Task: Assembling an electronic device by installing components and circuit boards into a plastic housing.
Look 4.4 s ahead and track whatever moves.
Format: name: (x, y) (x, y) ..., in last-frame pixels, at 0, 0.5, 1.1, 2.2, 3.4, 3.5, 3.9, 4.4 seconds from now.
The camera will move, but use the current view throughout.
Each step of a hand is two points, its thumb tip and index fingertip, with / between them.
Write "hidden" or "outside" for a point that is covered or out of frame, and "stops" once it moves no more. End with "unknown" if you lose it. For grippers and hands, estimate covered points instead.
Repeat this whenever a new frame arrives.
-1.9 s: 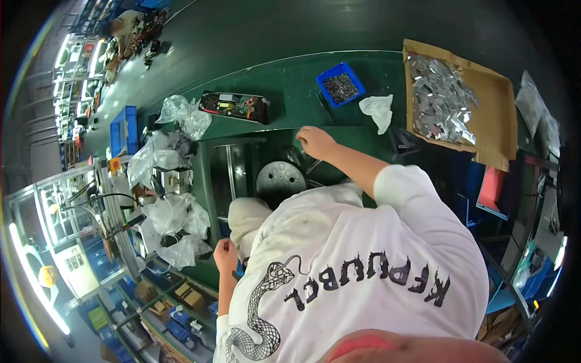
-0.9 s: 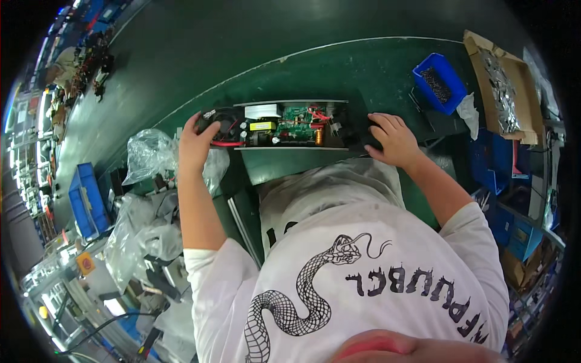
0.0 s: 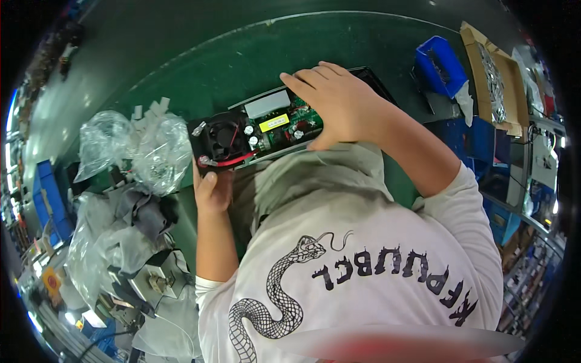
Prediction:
open inverter housing with circuit board: (286, 118) (317, 160) (299, 171) (287, 152) (305, 145) (301, 145) stops
left hand: (211, 174)/(205, 134) (269, 168)/(230, 102) (277, 163)/(252, 95) (280, 162)/(245, 94) (278, 153)/(259, 90) (272, 154)/(251, 94) stops
right hand: (316, 139)/(285, 77) (322, 144)/(298, 85) (312, 145)/(293, 94) (326, 147)/(312, 111) (328, 157)/(312, 140) (326, 152)/(311, 138) (352, 163)/(361, 154) (340, 160)/(323, 148)

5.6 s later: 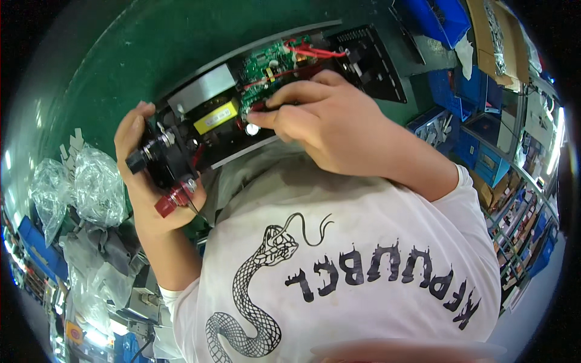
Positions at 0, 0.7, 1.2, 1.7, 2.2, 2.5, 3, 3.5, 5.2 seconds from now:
open inverter housing with circuit board: (256, 93) (247, 98) (253, 92) (258, 91) (258, 90) (259, 92) (257, 93) (256, 90) (272, 87)
left hand: (203, 170)/(139, 111) (191, 172)/(125, 120) (202, 164)/(131, 118) (214, 153)/(152, 102) (213, 142)/(146, 111) (215, 144)/(145, 110) (215, 148)/(141, 118) (216, 145)/(147, 116) (291, 198)/(295, 199)
right hand: (299, 129)/(274, 127) (306, 134)/(309, 139) (290, 140)/(297, 123) (301, 141)/(310, 125) (331, 97)/(331, 24) (328, 96)/(312, 32) (330, 93)/(314, 34) (332, 94)/(317, 36) (403, 117)/(398, 111)

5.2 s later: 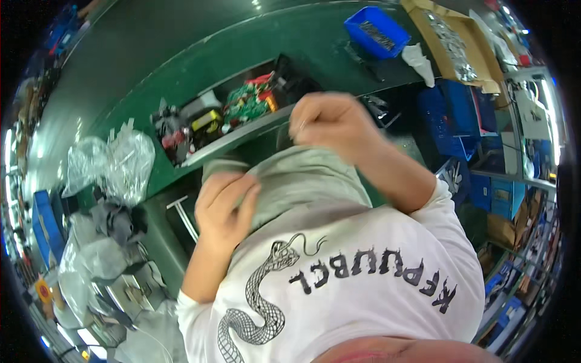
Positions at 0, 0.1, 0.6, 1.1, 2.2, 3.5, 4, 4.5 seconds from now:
left hand: (242, 188)/(238, 178) (268, 174)/(258, 159) (254, 177)/(256, 162) (241, 166)/(246, 154) (243, 150)/(246, 137) (243, 141)/(235, 153) (244, 143)/(235, 155) (240, 138)/(234, 125)
right hand: (308, 111)/(306, 109) (272, 175)/(272, 168) (268, 165)/(274, 165) (295, 139)/(288, 137) (275, 140)/(265, 131) (269, 132)/(278, 130) (271, 131)/(281, 127) (271, 129)/(267, 116)

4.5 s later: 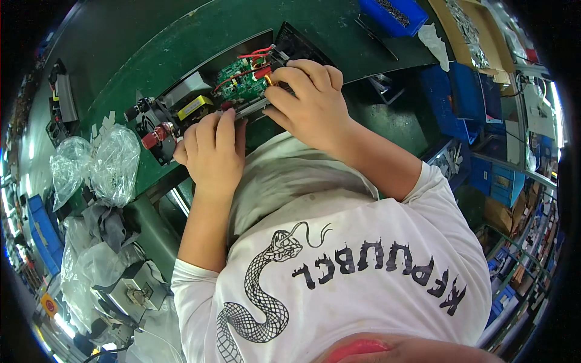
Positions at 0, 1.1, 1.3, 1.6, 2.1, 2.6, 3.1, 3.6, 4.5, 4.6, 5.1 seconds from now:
open inverter housing with circuit board: (227, 93) (222, 84) (222, 84) (222, 84) (222, 84) (224, 97) (216, 96) (208, 95) (213, 97) (212, 96) (215, 100)
left hand: (239, 122)/(231, 108) (235, 144)/(235, 129) (236, 141)/(234, 125) (234, 136)/(231, 121) (238, 135)/(237, 121) (230, 146)/(223, 138) (237, 148)/(230, 147) (238, 150)/(232, 150) (240, 151)/(235, 147) (240, 151)/(235, 147) (246, 152)/(233, 147)
right hand: (274, 111)/(270, 96) (285, 115)/(285, 110) (283, 113)/(284, 109) (279, 118)/(281, 103) (281, 111)/(283, 105) (378, 41)/(380, 31) (290, 110)/(274, 102) (271, 129)/(261, 119) (276, 128)/(272, 122) (276, 128)/(271, 122) (287, 113)/(283, 106)

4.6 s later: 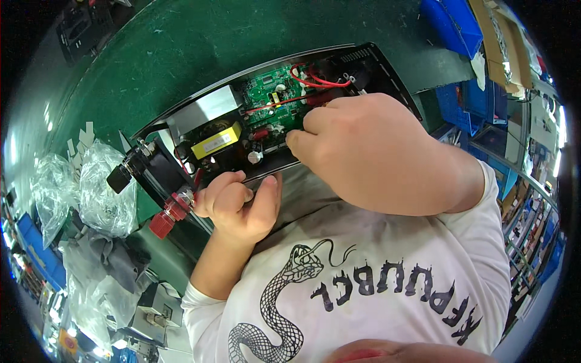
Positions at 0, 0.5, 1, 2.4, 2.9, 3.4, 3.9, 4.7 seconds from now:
open inverter housing with circuit board: (252, 118) (254, 122) (258, 123) (273, 119) (276, 120) stops
left hand: (271, 172)/(277, 180) (277, 171)/(273, 178) (272, 174)/(269, 177) (278, 169)/(273, 150) (303, 159)/(278, 141) (304, 158)/(287, 133) (293, 162)/(277, 132) (300, 162)/(287, 130)
right hand: (329, 159)/(322, 148) (348, 144)/(343, 134) (342, 168)/(335, 158) (350, 163)/(347, 155) (358, 154)/(359, 147) (360, 166)/(347, 153) (375, 153)/(372, 147) (388, 157)/(383, 151)

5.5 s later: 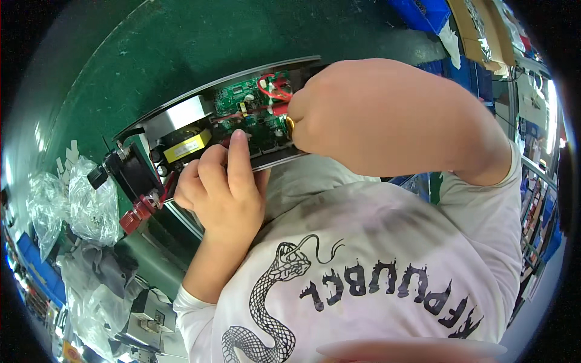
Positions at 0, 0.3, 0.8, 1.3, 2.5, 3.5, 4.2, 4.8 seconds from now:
open inverter housing with circuit board: (227, 121) (216, 123) (214, 105) (208, 116) stops
black tweezers: hidden (375, 26) (360, 37) (360, 37) (360, 37) (360, 37) (360, 37) hidden
open inverter housing with circuit board: hidden hidden hidden hidden outside (467, 41) stops
left hand: (259, 161)/(241, 128) (233, 169)/(225, 150) (229, 155)/(223, 144) (171, 232)/(168, 245) (113, 214)/(111, 216) (159, 213)/(160, 212) (218, 194)/(224, 188) (192, 194)/(190, 184)
right hand: (343, 142)/(340, 136) (388, 43)/(382, 27) outside unknown

